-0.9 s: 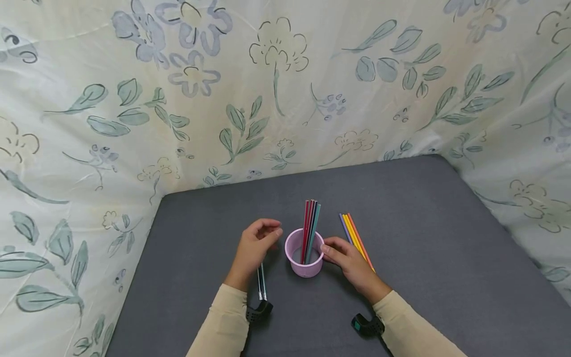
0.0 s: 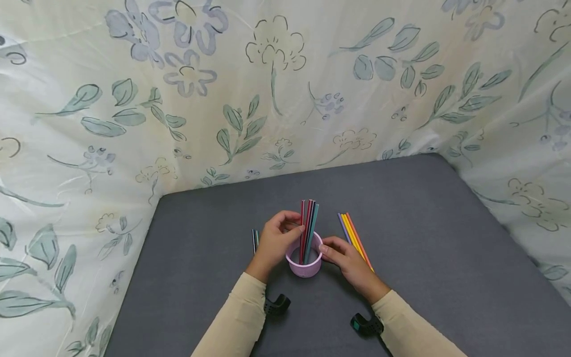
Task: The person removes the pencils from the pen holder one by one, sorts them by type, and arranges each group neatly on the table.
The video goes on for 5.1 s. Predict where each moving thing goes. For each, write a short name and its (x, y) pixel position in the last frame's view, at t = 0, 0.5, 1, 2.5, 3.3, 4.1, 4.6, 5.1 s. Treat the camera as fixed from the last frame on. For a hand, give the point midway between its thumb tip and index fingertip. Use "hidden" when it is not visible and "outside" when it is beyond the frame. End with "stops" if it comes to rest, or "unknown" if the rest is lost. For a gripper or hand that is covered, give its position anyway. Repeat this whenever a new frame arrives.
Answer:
red striped pencil: (302, 232) (301, 233) (299, 231) (280, 216) (262, 213) (258, 220) (257, 225) (253, 234)
left hand: (304, 223) (304, 224) (301, 220) (279, 206) (260, 200) (258, 205) (254, 210) (250, 219)

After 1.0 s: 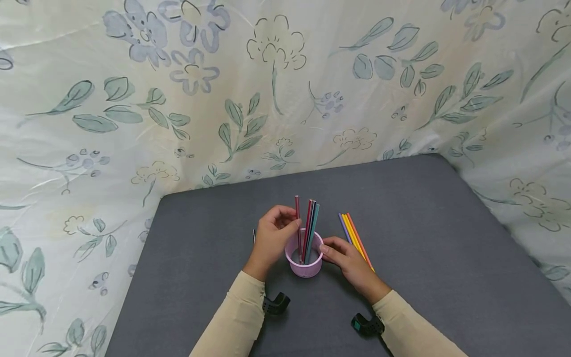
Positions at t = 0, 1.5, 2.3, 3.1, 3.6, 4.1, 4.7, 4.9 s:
red striped pencil: (299, 230) (280, 214) (262, 211) (258, 218) (257, 223) (253, 232) (248, 245) (248, 249)
left hand: (301, 218) (280, 204) (261, 198) (258, 203) (254, 209) (250, 217) (246, 230) (246, 233)

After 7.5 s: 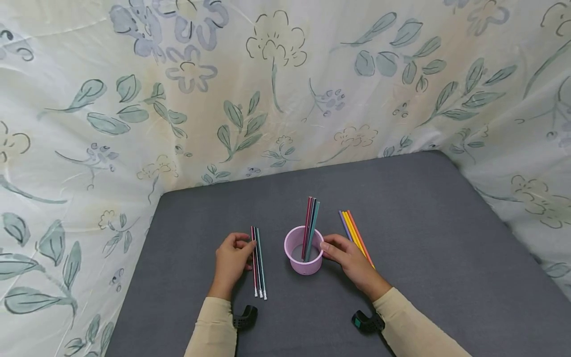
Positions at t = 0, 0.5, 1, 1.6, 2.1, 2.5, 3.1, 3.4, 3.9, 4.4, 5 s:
red striped pencil: (254, 262) (254, 241) stops
left hand: (253, 240) (255, 238) (259, 233) (270, 227) (289, 220) (303, 218) (311, 218) (310, 217) (307, 214) (307, 213) (303, 210)

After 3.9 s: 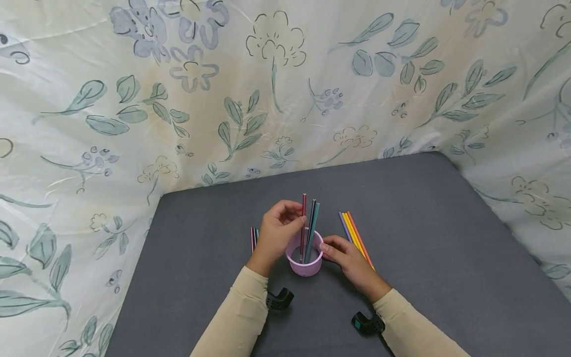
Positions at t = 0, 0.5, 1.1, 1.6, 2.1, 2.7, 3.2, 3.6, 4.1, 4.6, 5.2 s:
red striped pencil: (303, 228) (303, 227) (299, 223) (296, 221) (291, 219) (281, 217) (274, 219) (267, 220) (261, 221) (252, 235) (248, 250)
left hand: (306, 214) (306, 212) (301, 209) (299, 206) (293, 204) (284, 203) (274, 204) (268, 206) (261, 208) (253, 217) (248, 228)

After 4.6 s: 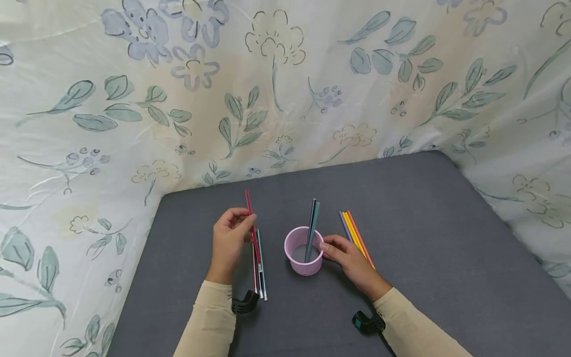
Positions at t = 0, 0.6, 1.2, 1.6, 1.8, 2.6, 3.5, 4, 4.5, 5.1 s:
red striped pencil: (253, 232) (249, 247) (247, 261) (247, 264) (250, 266) (253, 268) (254, 238) stops
left hand: (254, 216) (249, 227) (249, 242) (249, 243) (250, 244) (250, 246) (259, 238) (269, 228) (282, 223) (301, 216)

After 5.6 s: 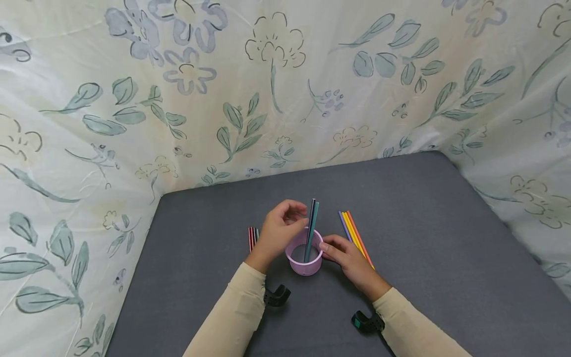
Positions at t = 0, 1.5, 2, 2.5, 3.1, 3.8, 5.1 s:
dark blue striped pencil: (310, 229) (307, 227) (305, 228) (302, 225) (296, 221) (283, 219) (263, 227)
left hand: (309, 215) (311, 211) (308, 211) (304, 209) (295, 203) (280, 201) (258, 206)

